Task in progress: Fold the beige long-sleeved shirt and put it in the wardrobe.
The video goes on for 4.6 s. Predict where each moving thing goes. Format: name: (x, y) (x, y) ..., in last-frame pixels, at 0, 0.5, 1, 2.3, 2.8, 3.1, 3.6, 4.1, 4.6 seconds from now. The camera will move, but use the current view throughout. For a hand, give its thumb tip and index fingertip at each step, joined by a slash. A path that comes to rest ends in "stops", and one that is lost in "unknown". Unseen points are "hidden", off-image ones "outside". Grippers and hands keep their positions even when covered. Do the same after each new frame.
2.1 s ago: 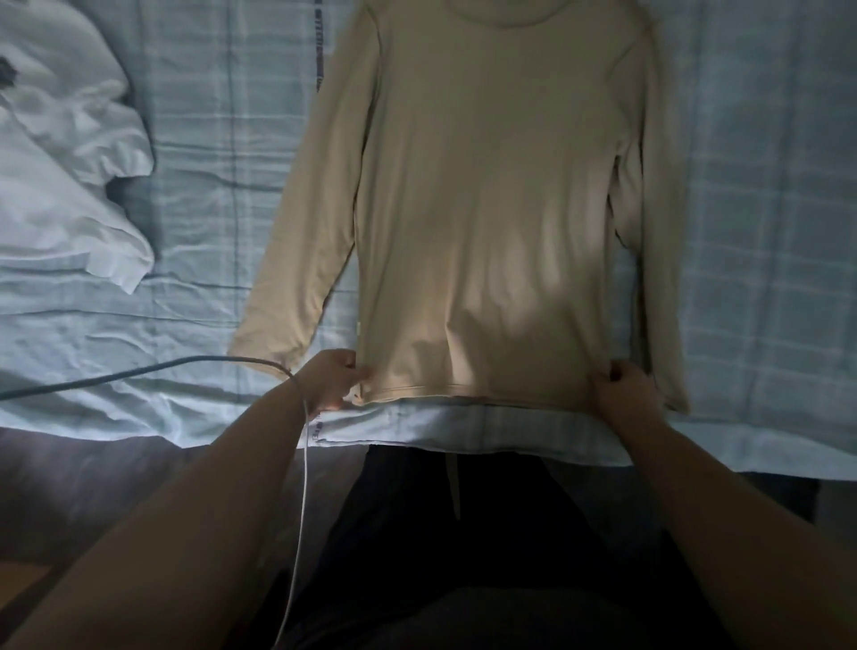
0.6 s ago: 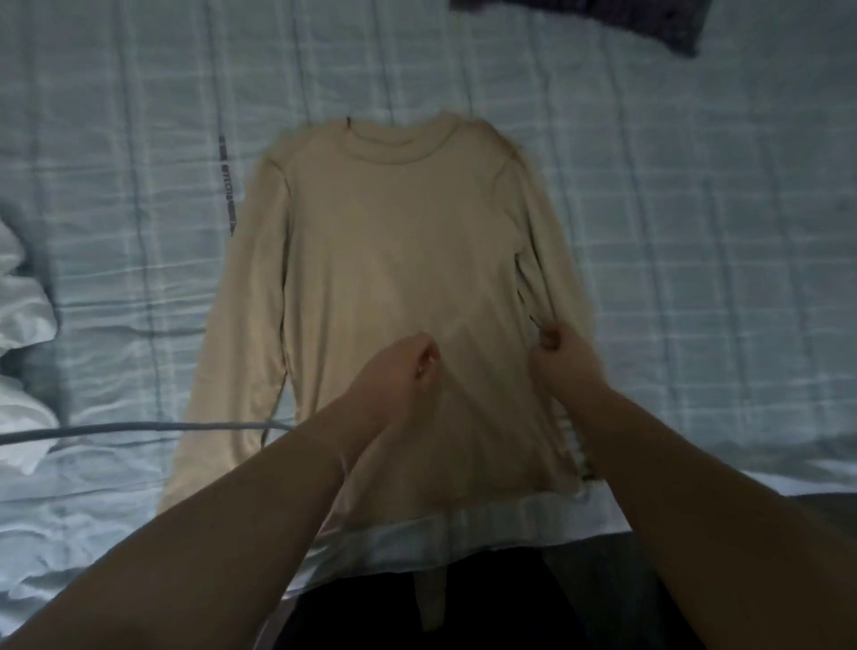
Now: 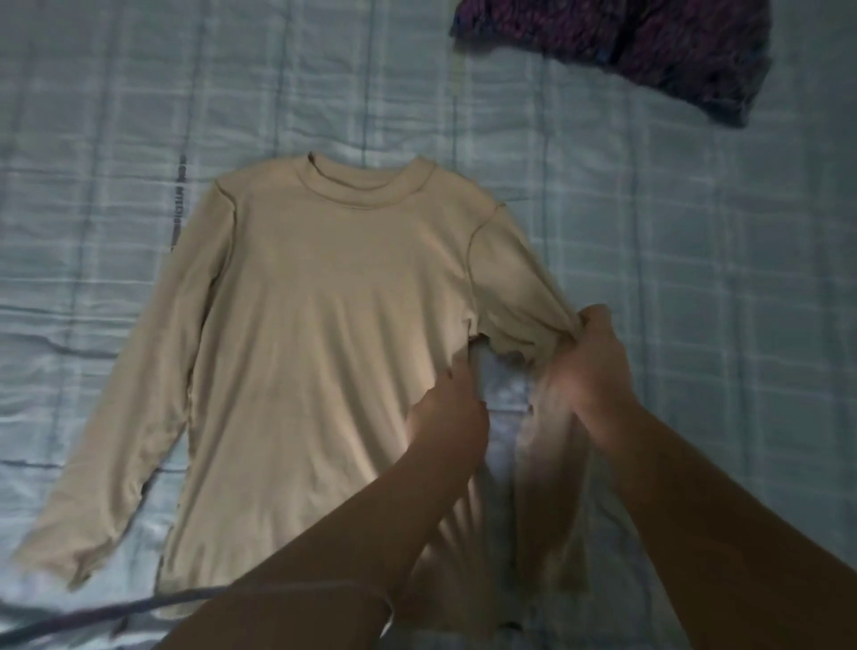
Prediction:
beige long-sleeved shirt: (337, 362) (347, 358) (341, 359) (378, 362) (412, 366) (419, 358) (422, 362) (415, 342) (418, 334)
left hand: (475, 389)/(468, 358) (483, 394)/(469, 389) (470, 460)/(471, 448) (529, 293)/(556, 257) (542, 249)/(535, 251) (545, 238)/(537, 238) (547, 221)/(550, 229) (559, 233)/(555, 234) (581, 268)/(588, 240)
right hand: (564, 339)/(573, 331) (597, 270)/(599, 245) (507, 342)/(504, 344) (657, 371)/(664, 378) (742, 407)/(768, 413) (790, 422)/(790, 416) (838, 413)/(826, 411) (836, 434)/(841, 447) (823, 467)/(831, 454)

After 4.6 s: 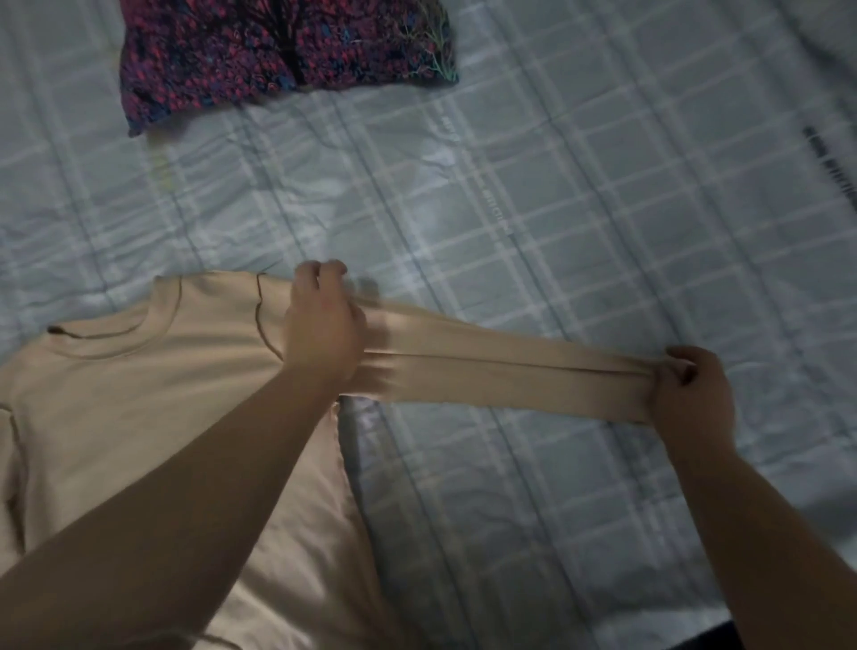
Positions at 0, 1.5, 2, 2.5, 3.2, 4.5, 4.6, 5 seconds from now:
beige long-sleeved shirt: (188, 476) (168, 520) (164, 529) (154, 517) (97, 560) outside outside outside
left hand: (347, 307)/(344, 275) (406, 357)/(434, 373) (115, 405)/(139, 419) (5, 463)/(5, 480) outside outside outside outside
right hand: (664, 371)/(668, 353) (450, 393)/(429, 387) (247, 443)/(262, 389) (148, 448)/(156, 400) outside outside outside outside

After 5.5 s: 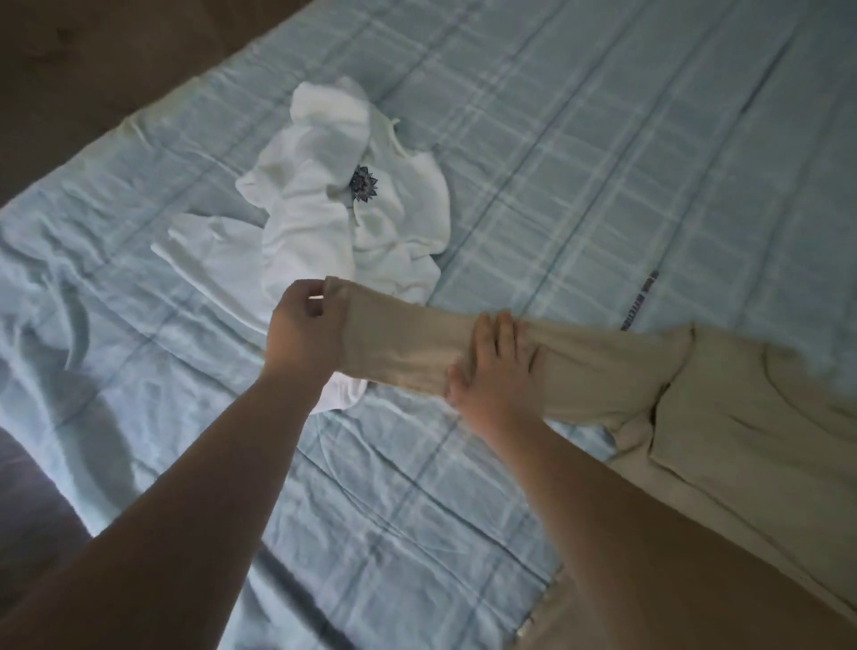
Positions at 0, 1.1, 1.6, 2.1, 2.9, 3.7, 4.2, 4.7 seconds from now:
beige long-sleeved shirt: (710, 516) (828, 597) (811, 592) (800, 620) (765, 573) outside outside (840, 517)
left hand: (338, 284)/(338, 290) outside/(853, 491) outside (760, 641)/(772, 577) outside outside (726, 466)/(739, 473) (725, 330)/(740, 331)
right hand: (458, 365)/(488, 315) outside outside outside outside outside outside outside

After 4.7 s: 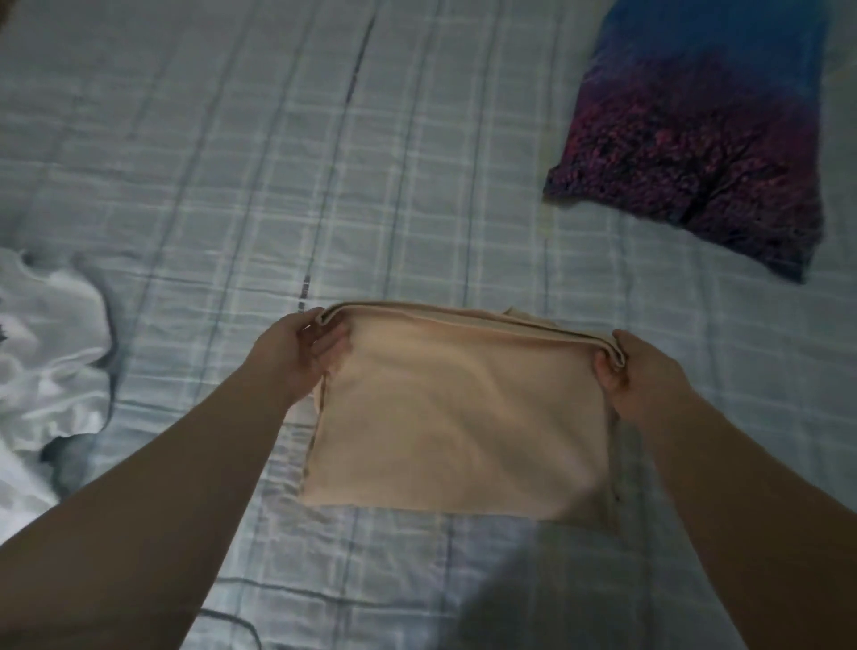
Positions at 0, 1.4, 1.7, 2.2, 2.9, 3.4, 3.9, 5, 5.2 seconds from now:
beige long-sleeved shirt: (465, 415) (464, 400) (470, 401) (469, 401) (462, 400) (456, 392) (400, 387) (388, 399) (390, 407)
left hand: (323, 318)/(327, 315) (377, 429)/(370, 388) (413, 368)/(411, 330) (407, 333)/(403, 298) (654, 391)/(595, 358) (596, 361)/(596, 326) (363, 335)/(392, 295) (319, 466)/(305, 479) (327, 477)/(313, 489)
right hand: (622, 329)/(627, 332) (548, 434)/(557, 396) (541, 375)/(546, 343) (543, 351)/(556, 318) (600, 454)/(611, 462) (568, 473)/(578, 456) (348, 458)/(367, 396) (441, 498)/(431, 466) (461, 506)/(443, 472)

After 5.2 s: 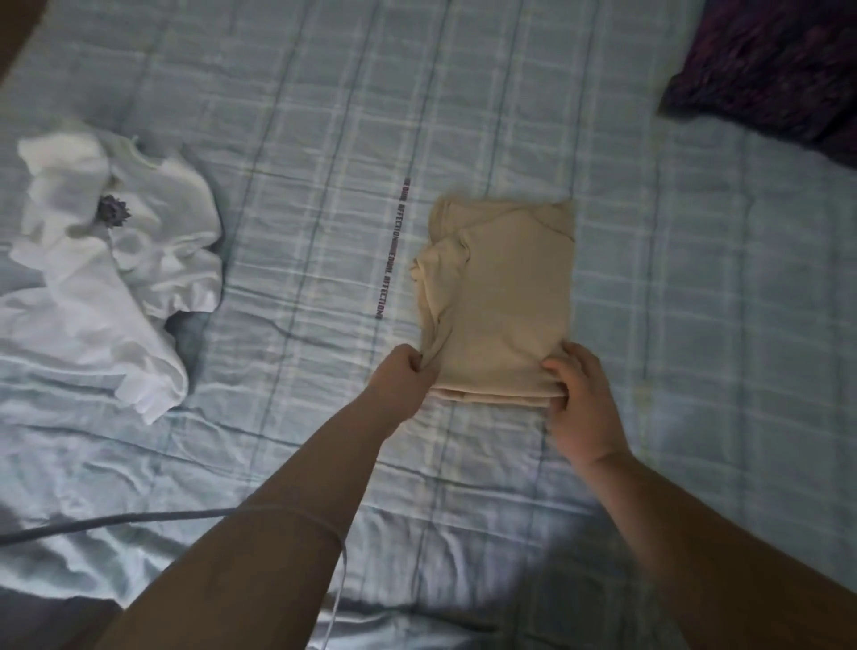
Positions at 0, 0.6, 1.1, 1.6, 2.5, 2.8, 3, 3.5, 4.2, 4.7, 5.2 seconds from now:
beige long-sleeved shirt: (498, 302) (538, 449) (532, 445) (537, 446) (533, 438) (537, 438) (546, 418) (541, 380) (535, 378) (545, 385) hidden
left hand: (434, 362)/(421, 371) (465, 544)/(445, 535) (524, 464)/(511, 415) (525, 400)/(510, 353) (485, 559)/(503, 462) (482, 527)/(511, 453) (492, 476)/(510, 450) (501, 340)/(454, 332) (487, 359)/(440, 372) (485, 348)/(467, 356) unknown
right hand: (561, 401)/(545, 369) (634, 593)/(606, 538) (554, 475)/(565, 426) (550, 393)/(558, 349) (580, 571)/(568, 470) (604, 538)/(569, 465) (627, 488)/(583, 451) (611, 350)/(612, 374) (597, 353)/(616, 365) (628, 357)/(615, 374) unknown

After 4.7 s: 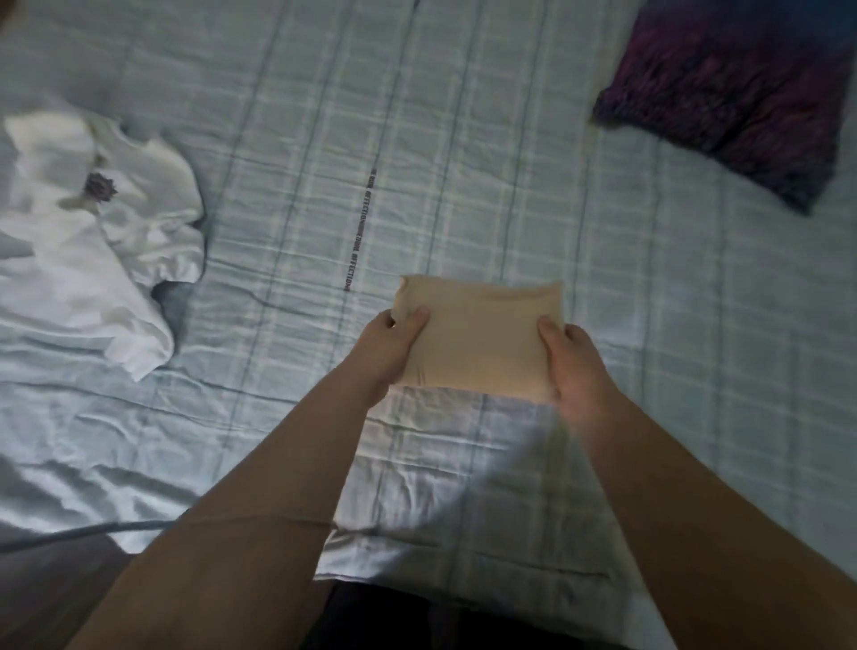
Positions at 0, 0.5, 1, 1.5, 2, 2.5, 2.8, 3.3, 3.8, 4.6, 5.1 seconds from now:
beige long-sleeved shirt: (479, 338) (567, 295) hidden hidden hidden hidden hidden hidden hidden hidden hidden

